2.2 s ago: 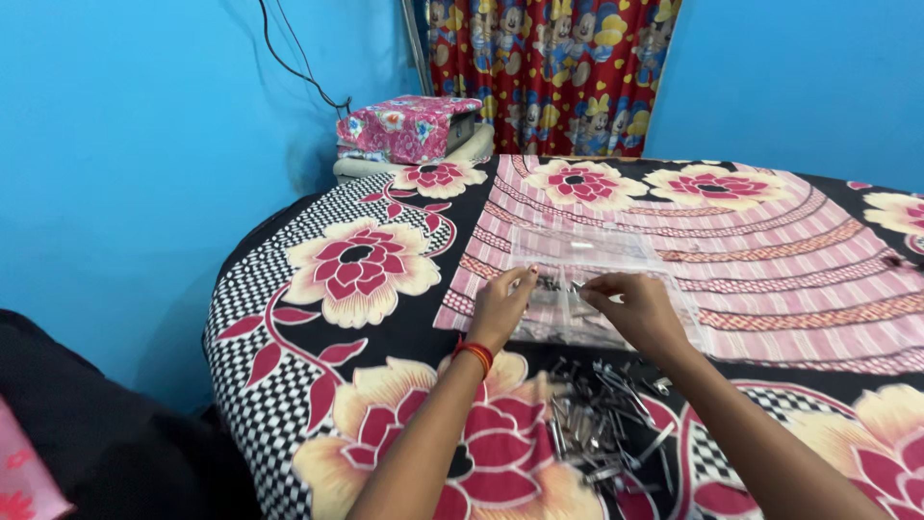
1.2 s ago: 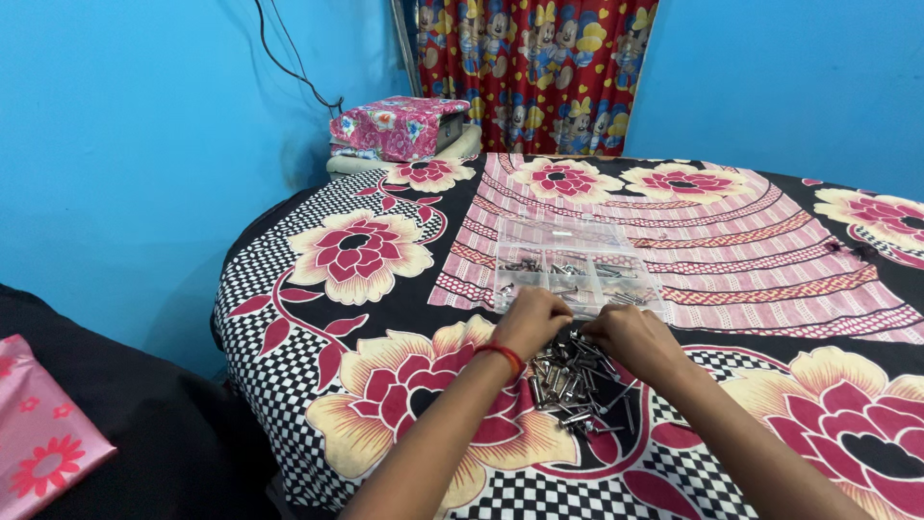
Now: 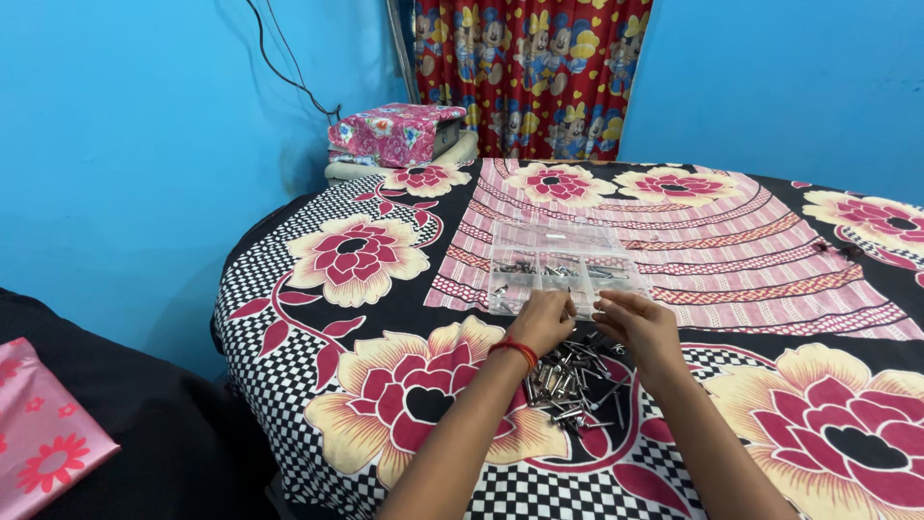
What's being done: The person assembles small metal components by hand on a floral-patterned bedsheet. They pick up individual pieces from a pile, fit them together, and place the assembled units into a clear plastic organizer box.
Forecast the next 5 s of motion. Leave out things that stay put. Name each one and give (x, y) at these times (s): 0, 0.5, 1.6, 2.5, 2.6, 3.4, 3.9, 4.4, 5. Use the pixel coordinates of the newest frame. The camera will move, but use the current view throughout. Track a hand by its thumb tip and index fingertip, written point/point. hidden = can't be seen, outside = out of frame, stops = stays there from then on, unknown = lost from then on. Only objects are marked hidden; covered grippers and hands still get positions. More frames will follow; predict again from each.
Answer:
small metal bolt: (583, 318) (585, 311) (583, 311) (586, 304) (586, 305) (583, 308) (593, 291) (528, 266) hidden
left hand: (572, 318)/(571, 312) (570, 307)/(580, 299) (569, 298)/(577, 293) (570, 300)/(577, 294) (570, 300)/(578, 294) (556, 297)/(568, 292) (523, 260)/(531, 259) (517, 278)/(511, 269) (511, 279)/(505, 269)
right hand: (608, 305)/(602, 296) (612, 309)/(601, 300) (609, 309)/(601, 304) (610, 310)/(596, 302) (609, 309)/(596, 302) (604, 312)/(592, 306) (610, 290)/(598, 288) (536, 274)/(539, 266) (548, 328)/(542, 321)

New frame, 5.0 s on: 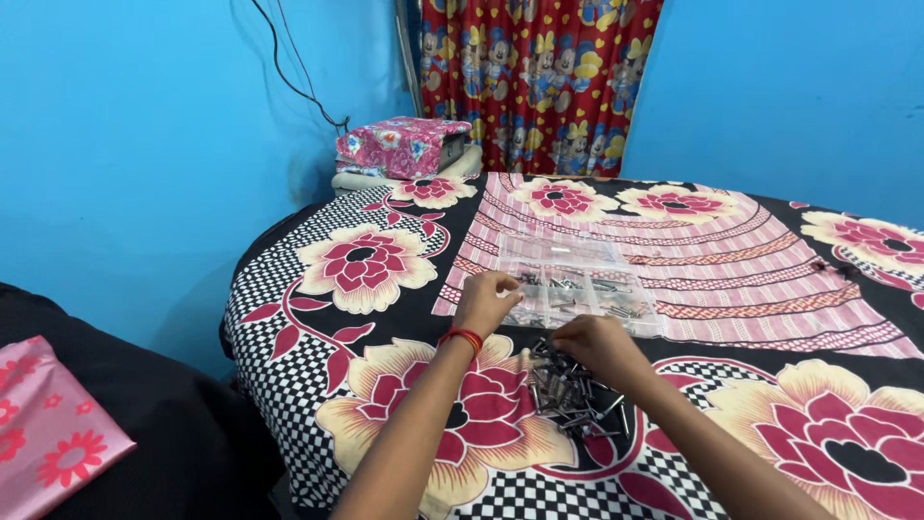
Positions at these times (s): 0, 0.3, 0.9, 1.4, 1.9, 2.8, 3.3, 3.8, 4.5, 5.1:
small metal bolt: hidden hidden (581, 324) (602, 326) (595, 324) (597, 331) (606, 324) (587, 315) (529, 272) hidden
left hand: (522, 295)/(516, 285) (526, 301)/(521, 292) (570, 310)/(570, 303) (596, 334)/(600, 321) (594, 317)/(590, 330) (597, 342)/(599, 329) (598, 323)/(602, 321) (580, 311)/(582, 326) (520, 255)/(516, 264) (527, 277)/(520, 291)
right hand: (558, 345)/(553, 337) (553, 349)/(541, 339) (588, 333)/(585, 324) (614, 326)/(608, 325) (603, 338)/(596, 324) (596, 341)/(599, 331) (618, 317)/(614, 315) (594, 328)/(592, 324) (532, 276)/(535, 266) (588, 349)/(589, 342)

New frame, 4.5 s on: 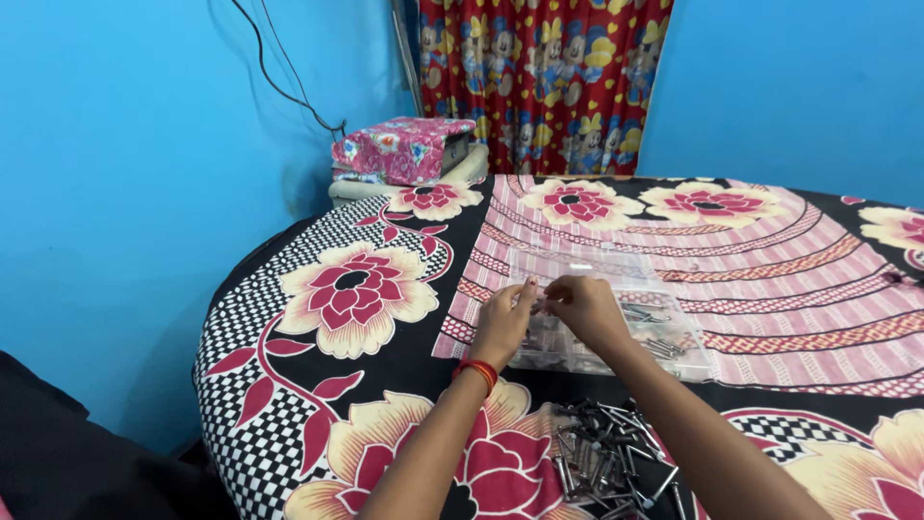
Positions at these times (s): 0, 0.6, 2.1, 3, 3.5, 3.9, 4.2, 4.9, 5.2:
small metal bolt: hidden hidden (610, 375) (617, 373) (618, 367) (620, 373) (625, 374) (633, 363) (690, 332)
left hand: (533, 281)/(527, 289) (542, 311)/(534, 323) (577, 330)/(569, 316) (607, 379)/(609, 363) (607, 375)/(607, 367) (618, 393)/(619, 373) (618, 395)/(622, 378) (601, 344)/(599, 348) (564, 312)/(555, 303)
right hand: (547, 304)/(550, 291) (622, 400)/(622, 390) (617, 382)/(615, 354) (633, 382)/(625, 370) (633, 384)/(626, 367) (631, 390)/(626, 360) (627, 389)/(623, 364) (634, 367)/(636, 362) (688, 334)/(696, 324)

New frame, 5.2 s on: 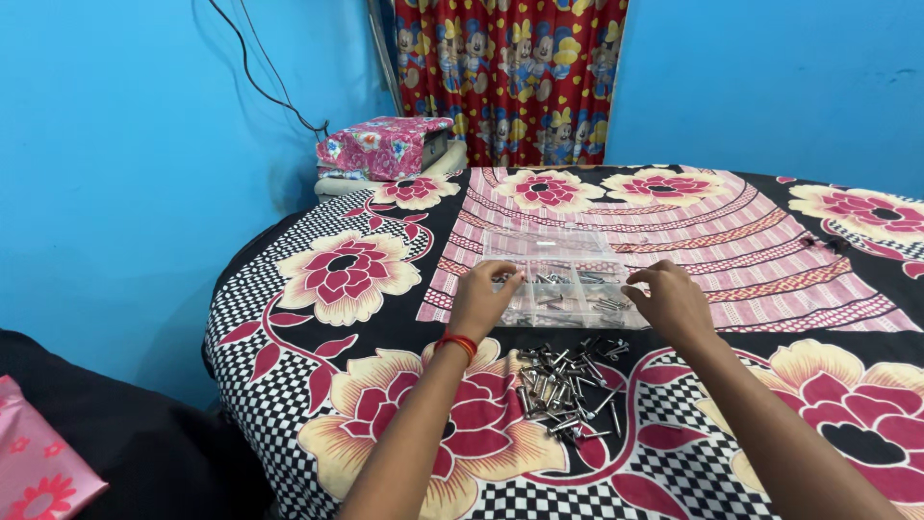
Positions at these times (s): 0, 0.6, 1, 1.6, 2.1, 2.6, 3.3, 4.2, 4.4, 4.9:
small metal bolt: hidden hidden hidden (595, 325) (583, 324) (584, 328) (588, 318) (587, 305) (593, 291) hidden
left hand: (521, 276)/(514, 270) (529, 299)/(500, 282) (527, 298)/(500, 282) (578, 327)/(579, 307) (579, 329)/(579, 319) (575, 330)/(574, 322) (582, 328)/(575, 324) (580, 301)/(581, 305) (588, 276)/(586, 289) (518, 271)/(509, 266)
right hand: (623, 290)/(630, 283) (631, 341)/(630, 336) (634, 345)/(628, 339) (603, 327)/(601, 323) (594, 327)/(587, 321) (601, 325)/(594, 320) (599, 324)/(593, 311) (600, 310)/(599, 304) (603, 300)/(604, 293) (625, 290)/(632, 279)

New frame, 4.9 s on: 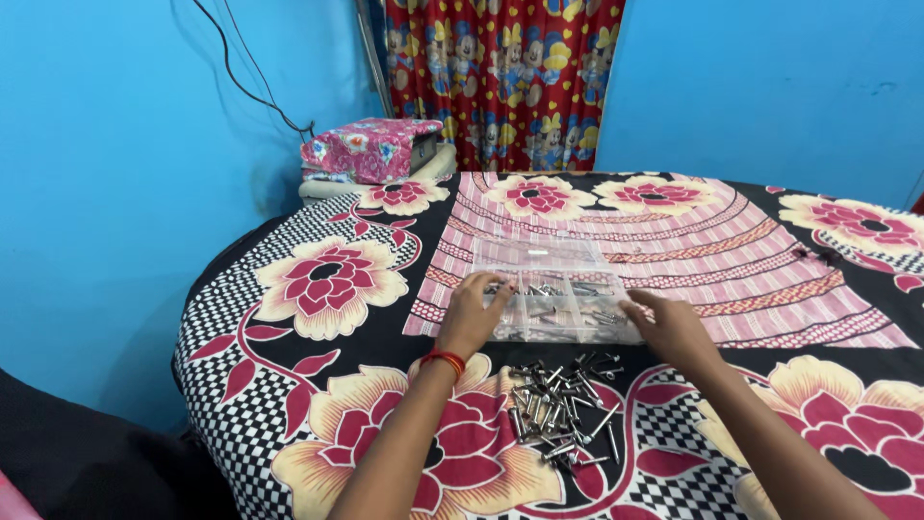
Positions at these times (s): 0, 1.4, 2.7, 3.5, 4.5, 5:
left hand: (510, 287)/(500, 281) (524, 300)/(518, 295) (568, 325)/(567, 331) (577, 349)/(576, 336) (572, 329)/(571, 326) (565, 320)/(560, 342)
right hand: (623, 308)/(630, 296) (575, 339)/(568, 313) (591, 340)/(583, 325) (588, 343)/(585, 328) (592, 340)/(582, 328) (580, 348)/(576, 331)

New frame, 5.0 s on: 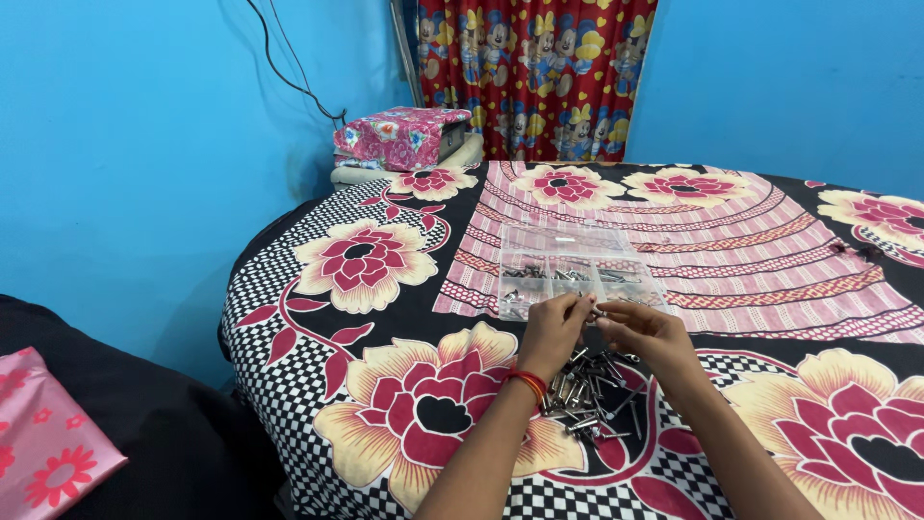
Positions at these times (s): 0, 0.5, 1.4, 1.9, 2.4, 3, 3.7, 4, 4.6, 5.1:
small metal bolt: (595, 311) (582, 300) (556, 270) hidden hidden hidden hidden hidden hidden hidden
small metal bolt: hidden hidden hidden hidden (622, 330) (607, 320) (601, 317) (601, 319) (602, 325) (603, 314)
left hand: (593, 298)/(586, 319) (568, 276)/(565, 300) (520, 253)/(514, 262) (541, 283)/(511, 271) (558, 287)/(533, 265) (597, 323)/(599, 313) (596, 321)/(596, 315) (596, 329)/(595, 318) (601, 335)/(599, 319) (595, 318)/(596, 312)
right hand: (606, 325)/(602, 310) (594, 315)/(593, 303) (566, 276)/(565, 268) (641, 352)/(637, 343) (626, 329)/(629, 328) (619, 316)/(613, 319) (614, 324)/(605, 315) (614, 325)/(610, 309) (601, 334)/(602, 320) (613, 321)/(609, 318)

